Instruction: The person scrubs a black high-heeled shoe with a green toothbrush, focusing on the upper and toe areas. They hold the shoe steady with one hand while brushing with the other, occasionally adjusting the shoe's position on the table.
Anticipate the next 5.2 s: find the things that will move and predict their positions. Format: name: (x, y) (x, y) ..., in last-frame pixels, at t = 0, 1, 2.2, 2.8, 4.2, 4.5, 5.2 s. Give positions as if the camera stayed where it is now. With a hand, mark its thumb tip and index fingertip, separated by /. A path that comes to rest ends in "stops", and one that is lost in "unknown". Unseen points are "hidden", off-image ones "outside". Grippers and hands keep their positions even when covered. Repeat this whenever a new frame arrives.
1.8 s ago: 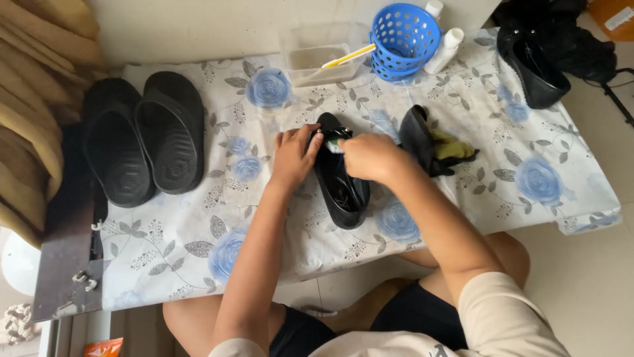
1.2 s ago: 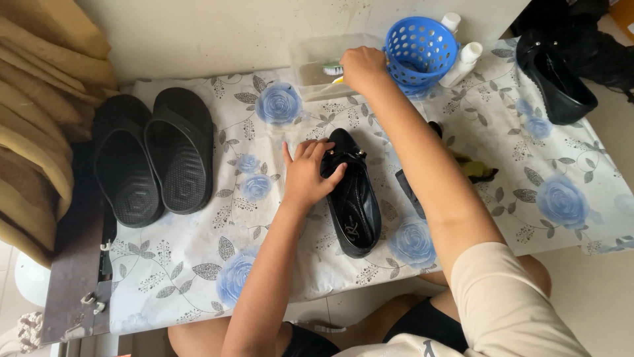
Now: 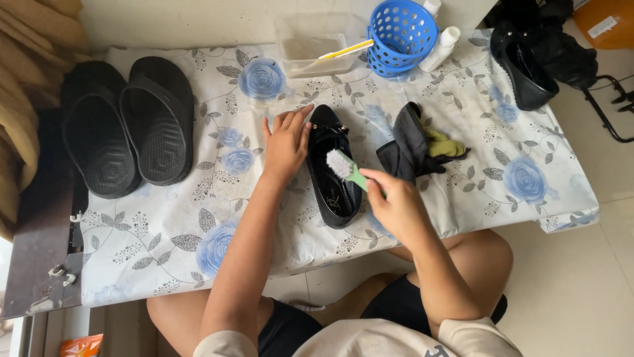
black high-heeled shoe: (332, 168) (330, 164) (333, 162) (335, 174) (333, 184) stops
green brush with white bristles: (355, 177) (331, 150) (335, 152) (348, 184) (329, 174) (333, 194) (344, 213)
left hand: (309, 123)/(314, 106) (308, 129)/(320, 117) (306, 122)/(313, 119) (321, 137)/(324, 115) (312, 127)/(330, 120) (313, 128)/(329, 121) (311, 130)/(326, 125)
right hand: (368, 185)/(357, 174) (342, 168)/(333, 148) (334, 159)/(333, 145) (360, 197)/(350, 191) (332, 183)/(330, 175) (339, 210)/(337, 203) (345, 220)/(345, 216)

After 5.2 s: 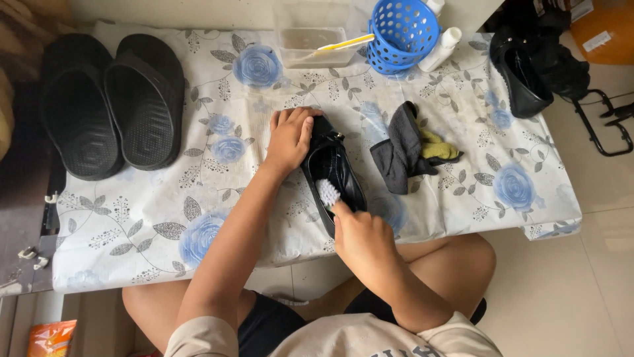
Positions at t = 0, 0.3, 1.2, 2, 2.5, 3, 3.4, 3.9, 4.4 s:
green brush with white bristles: (336, 203) (337, 163) (351, 187) (330, 162) (331, 184) (324, 181) (320, 173) (328, 162) (327, 193)
left hand: (309, 117)/(324, 113) (310, 117)/(323, 113) (327, 134)/(327, 117) (323, 129)/(325, 119) (324, 127)/(326, 119) (327, 131)/(332, 125) stops
right hand: (337, 210)/(336, 207) (337, 176)/(337, 172) (354, 204)/(355, 196) (327, 169)/(328, 162) (334, 198)/(334, 192) (327, 194)/(326, 186) (320, 182)/(322, 175) (327, 169)/(330, 164) (330, 210)/(333, 200)

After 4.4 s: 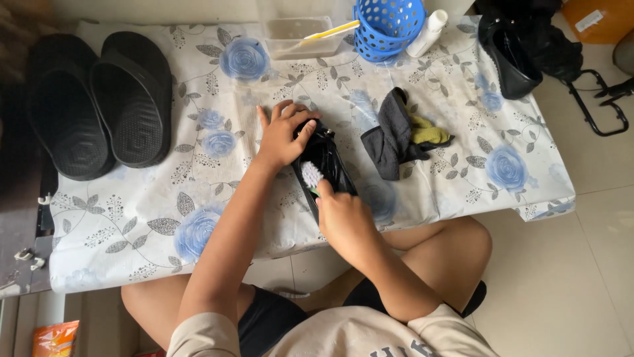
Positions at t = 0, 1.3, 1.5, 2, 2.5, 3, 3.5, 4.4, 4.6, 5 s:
green brush with white bristles: (318, 186) (315, 158) (318, 181) (313, 170) (315, 153) (317, 172) (314, 181) (317, 156) (317, 189) (313, 187)
right hand: (322, 203)/(325, 193) (316, 167)/(317, 163) (321, 195)/(320, 190) (314, 178)/(312, 174) (315, 157)/(316, 153) (318, 183)/(317, 178) (315, 194)/(311, 186) (317, 166)/(314, 158) (322, 204)/(316, 198) (317, 202)/(311, 194)

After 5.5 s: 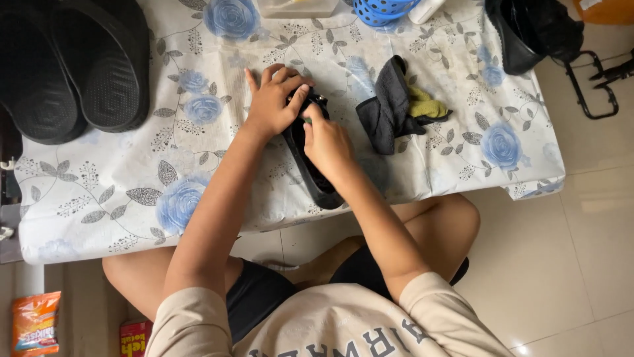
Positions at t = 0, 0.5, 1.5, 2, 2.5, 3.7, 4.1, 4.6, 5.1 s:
green brush with white bristles: (310, 122) (307, 129) (320, 124) (313, 123) (313, 140) (316, 130) (314, 137) (320, 155) (321, 162)
right hand: (309, 128)/(308, 118) (309, 140)/(304, 129) (319, 129)/(322, 122) (312, 124)/(312, 119) (315, 150)/(313, 143) (319, 139)/(320, 125) (317, 148)/(315, 134) (332, 168)/(326, 151) (333, 172)/(326, 157)

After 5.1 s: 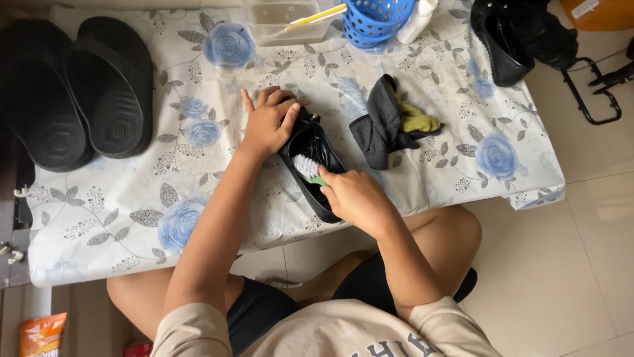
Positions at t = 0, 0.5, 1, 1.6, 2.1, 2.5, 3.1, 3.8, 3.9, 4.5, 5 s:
green brush with white bristles: (317, 178) (304, 151) (302, 139) (306, 167) (304, 172) (310, 175) (302, 139) (307, 171) (303, 153) (304, 132) (349, 171)
left hand: (299, 106)/(303, 108) (297, 104)/(305, 106) (297, 102)/(301, 108) (296, 104)/(300, 108) (297, 107)/(301, 111) (297, 106)/(302, 107) (295, 105)/(304, 106) (294, 104)/(303, 104) (295, 105)/(305, 105) (291, 99)/(299, 102) (302, 121)/(291, 92)
right hand: (329, 188)/(323, 173) (304, 159)/(305, 142) (302, 146)/(306, 132) (311, 179)/(314, 163) (307, 186)/(312, 169) (316, 188)/(317, 170) (305, 144)/(307, 130) (317, 184)/(311, 163) (305, 162)/(304, 144) (301, 138)/(309, 141) (358, 180)/(358, 165)

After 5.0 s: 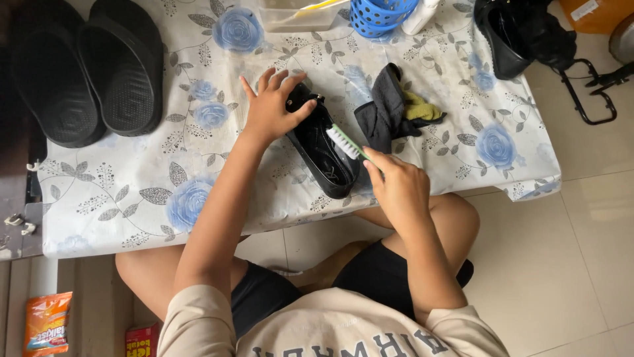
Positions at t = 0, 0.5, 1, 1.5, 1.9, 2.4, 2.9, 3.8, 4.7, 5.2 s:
black high-heeled shoe: (319, 142) (315, 131) (317, 132) (311, 133) (308, 129) (313, 136) (306, 136) (310, 131) (309, 123) (310, 125)
green brush with white bristles: (361, 154) (322, 155) (329, 171) (324, 177) (320, 163) (324, 165) (308, 164) (321, 177) (299, 122) (302, 109)
left hand: (314, 105)/(303, 76) (303, 107)/(298, 81) (302, 106)/(290, 79) (300, 108)/(281, 80) (295, 104)/(285, 80) (337, 203)/(283, 130) (339, 206)/(286, 142) (335, 204)/(288, 134) (336, 194)/(289, 129) (337, 193)/(295, 127)
right hand: (369, 163)/(369, 148) (337, 164)/(325, 149) (347, 179)/(336, 175) (336, 181)/(328, 181) (340, 167)/(346, 183) (338, 177)/(322, 169) (321, 169)/(315, 159) (337, 190)/(334, 187) (305, 140)/(305, 126) (315, 124)/(301, 106)

